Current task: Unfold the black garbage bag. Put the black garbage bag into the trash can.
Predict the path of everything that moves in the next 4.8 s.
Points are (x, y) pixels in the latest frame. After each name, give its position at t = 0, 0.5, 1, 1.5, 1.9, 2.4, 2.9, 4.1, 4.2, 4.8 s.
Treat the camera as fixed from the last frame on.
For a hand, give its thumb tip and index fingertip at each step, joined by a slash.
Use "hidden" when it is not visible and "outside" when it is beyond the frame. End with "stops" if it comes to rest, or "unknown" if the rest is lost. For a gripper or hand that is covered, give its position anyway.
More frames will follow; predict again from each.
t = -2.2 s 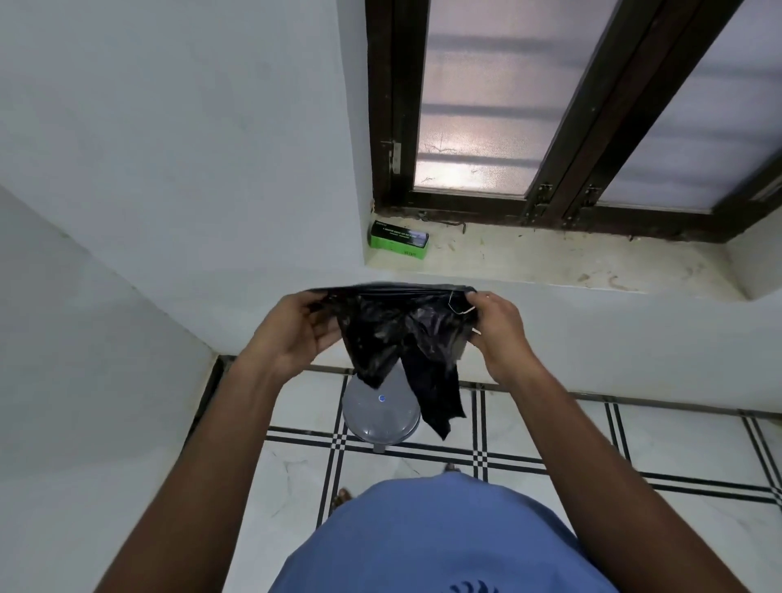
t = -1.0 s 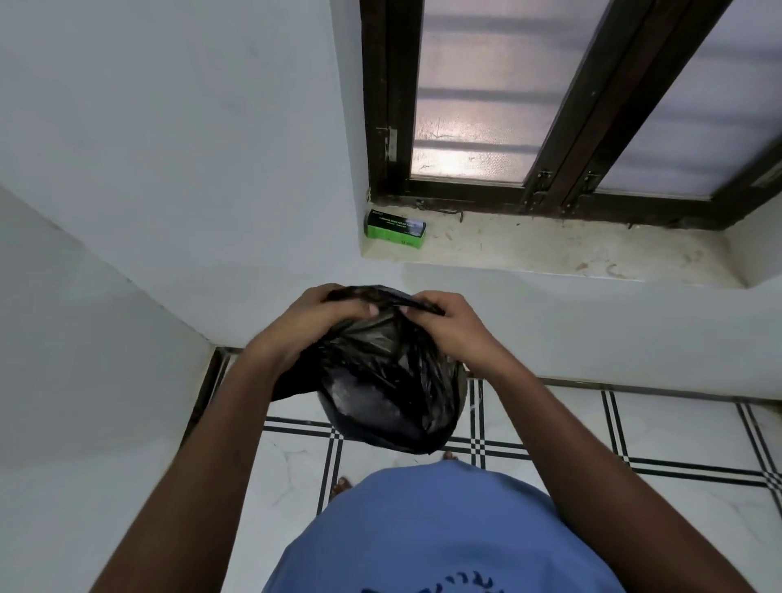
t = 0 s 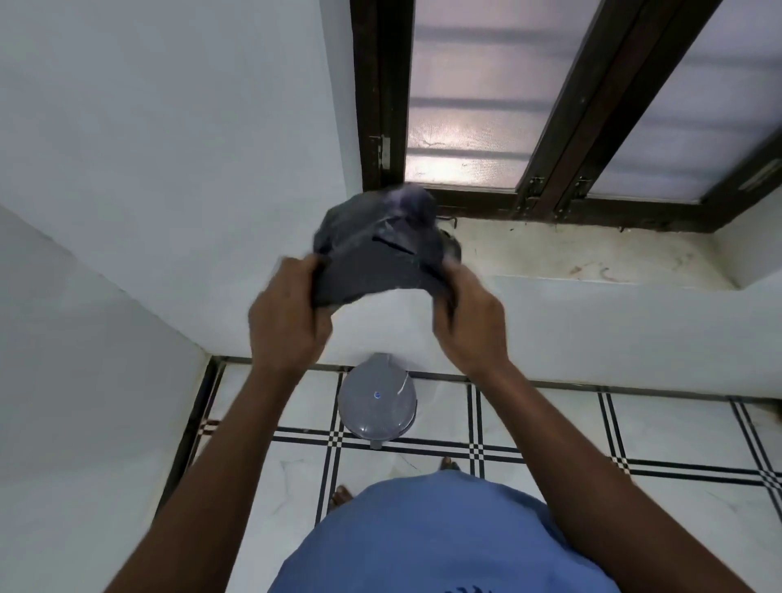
black garbage bag: (381, 245) (373, 296) (375, 364) (379, 418) (377, 390) (368, 373) (393, 385) (383, 442) (377, 434) (363, 409)
left hand: (315, 297)/(307, 264) (287, 293)/(275, 264) (289, 331)/(290, 314) (289, 410)/(297, 412) (306, 348)/(317, 346) (314, 379)/(321, 349) (318, 370)/(333, 366) (353, 439)/(356, 439) (348, 426)/(352, 427) (338, 407)/(345, 414)
right hand: (444, 290)/(440, 261) (457, 293)/(456, 251) (447, 305)/(441, 310) (438, 391)/(441, 399) (433, 374)/(449, 376) (412, 351)/(407, 347) (435, 376)/(437, 377) (421, 430)/(406, 433) (413, 419)/(402, 426) (390, 391)/(382, 402)

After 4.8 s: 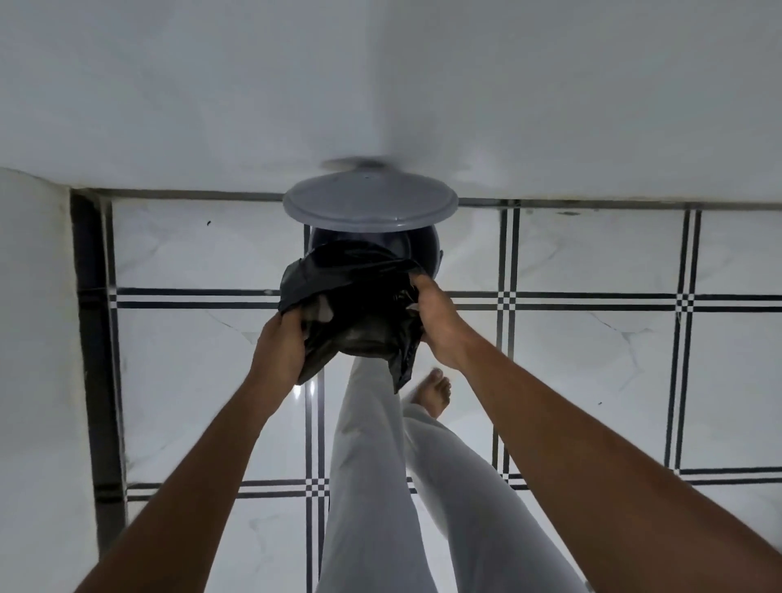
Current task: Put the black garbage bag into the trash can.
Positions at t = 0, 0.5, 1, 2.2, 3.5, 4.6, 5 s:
black garbage bag: (354, 306) (346, 263) (351, 259) (370, 274) (370, 271) (378, 225) (379, 231)
left hand: (300, 310)/(319, 325) (307, 252)/(321, 256) (322, 264)/(317, 265) (318, 280)/(317, 287) (302, 273)/(310, 269) (310, 188)/(321, 197) (320, 220)/(328, 224)
right hand: (407, 268)/(389, 281) (391, 233)/(376, 241) (389, 246)/(382, 245) (431, 275)/(427, 282) (441, 287)/(432, 288) (464, 207)/(453, 211) (443, 230)/(445, 236)

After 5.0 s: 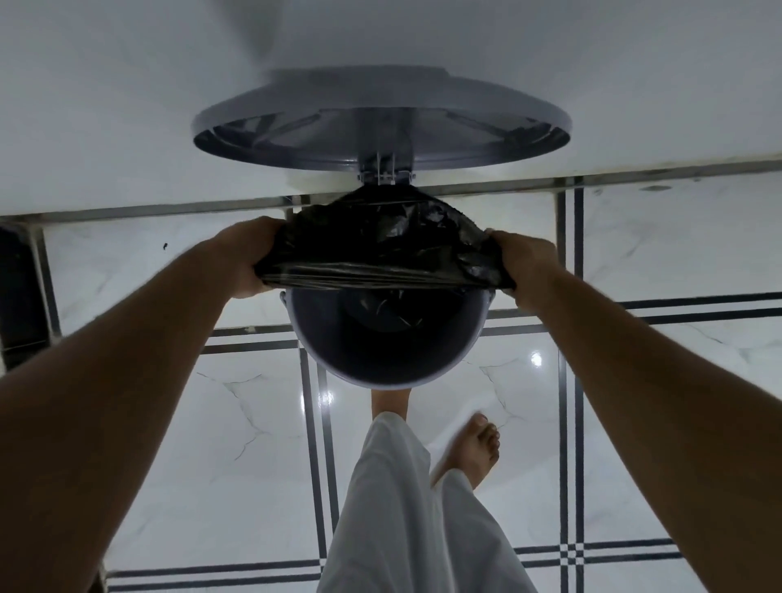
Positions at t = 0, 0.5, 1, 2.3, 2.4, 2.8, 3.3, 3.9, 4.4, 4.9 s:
black garbage bag: (385, 245) (382, 251) (385, 276) (389, 288) stops
left hand: (293, 237)/(308, 241) (298, 257)/(300, 263) (287, 292)/(305, 308) (335, 390)/(339, 379) (336, 384)/(336, 376) (330, 369)/(328, 395) (331, 374)/(333, 393) (338, 375)/(337, 380) (308, 377)/(319, 372) (282, 305)/(293, 313)
right hand: (483, 234)/(488, 244) (474, 257)/(482, 268) (493, 299)/(478, 313) (461, 367)/(452, 364) (457, 366)/(457, 367) (451, 359)/(449, 366) (454, 364)/(443, 362) (451, 352)/(448, 345) (497, 303)/(485, 315) (494, 302)/(487, 307)

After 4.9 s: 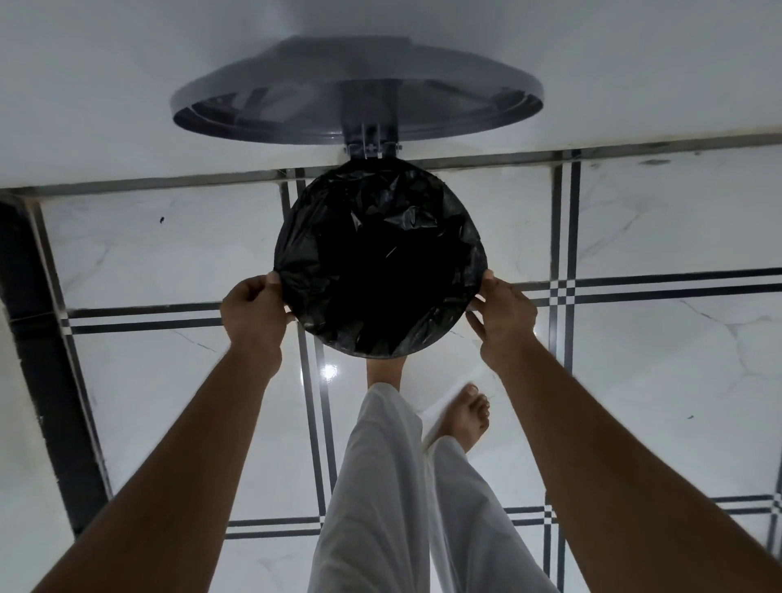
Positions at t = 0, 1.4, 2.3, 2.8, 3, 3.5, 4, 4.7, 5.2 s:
left hand: (274, 277)/(285, 285) (296, 189)/(300, 200) (320, 148)/(308, 167) (394, 274)/(383, 274) (406, 265)/(378, 239) (388, 262)/(383, 263) (416, 258)/(389, 236) (282, 268)/(262, 259) (273, 261)/(288, 272)
right hand: (482, 276)/(474, 280) (471, 206)/(451, 234) (470, 210)/(452, 231) (475, 219)/(468, 256) (473, 220)/(461, 253) (474, 220)/(462, 254) (474, 219)/(466, 256) (492, 225)/(464, 261) (486, 255)/(455, 260)

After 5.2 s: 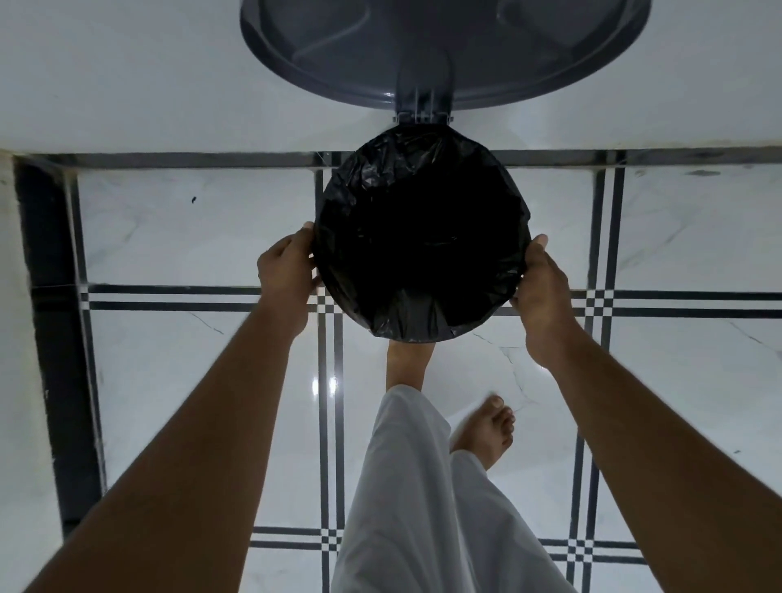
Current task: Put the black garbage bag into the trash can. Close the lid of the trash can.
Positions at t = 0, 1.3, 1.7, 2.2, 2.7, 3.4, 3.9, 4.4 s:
gray round trash can lid: (442, 42) (442, 42) (442, 42) (442, 42) (442, 42) (442, 42) (451, 65) (425, 239)
left hand: (313, 230)/(326, 244) (327, 293)/(349, 290) (323, 278)/(348, 280) (293, 244)/(300, 243) (313, 183)/(325, 199) (364, 182)/(361, 180) (335, 46)/(326, 44) (407, 371)/(380, 315)
right hand: (542, 235)/(505, 242) (503, 288)/(485, 293) (529, 282)/(512, 282) (539, 246)/(528, 249) (556, 213)/(530, 226) (590, 154)/(577, 150) (653, 46)/(602, 57) (472, 355)/(478, 324)

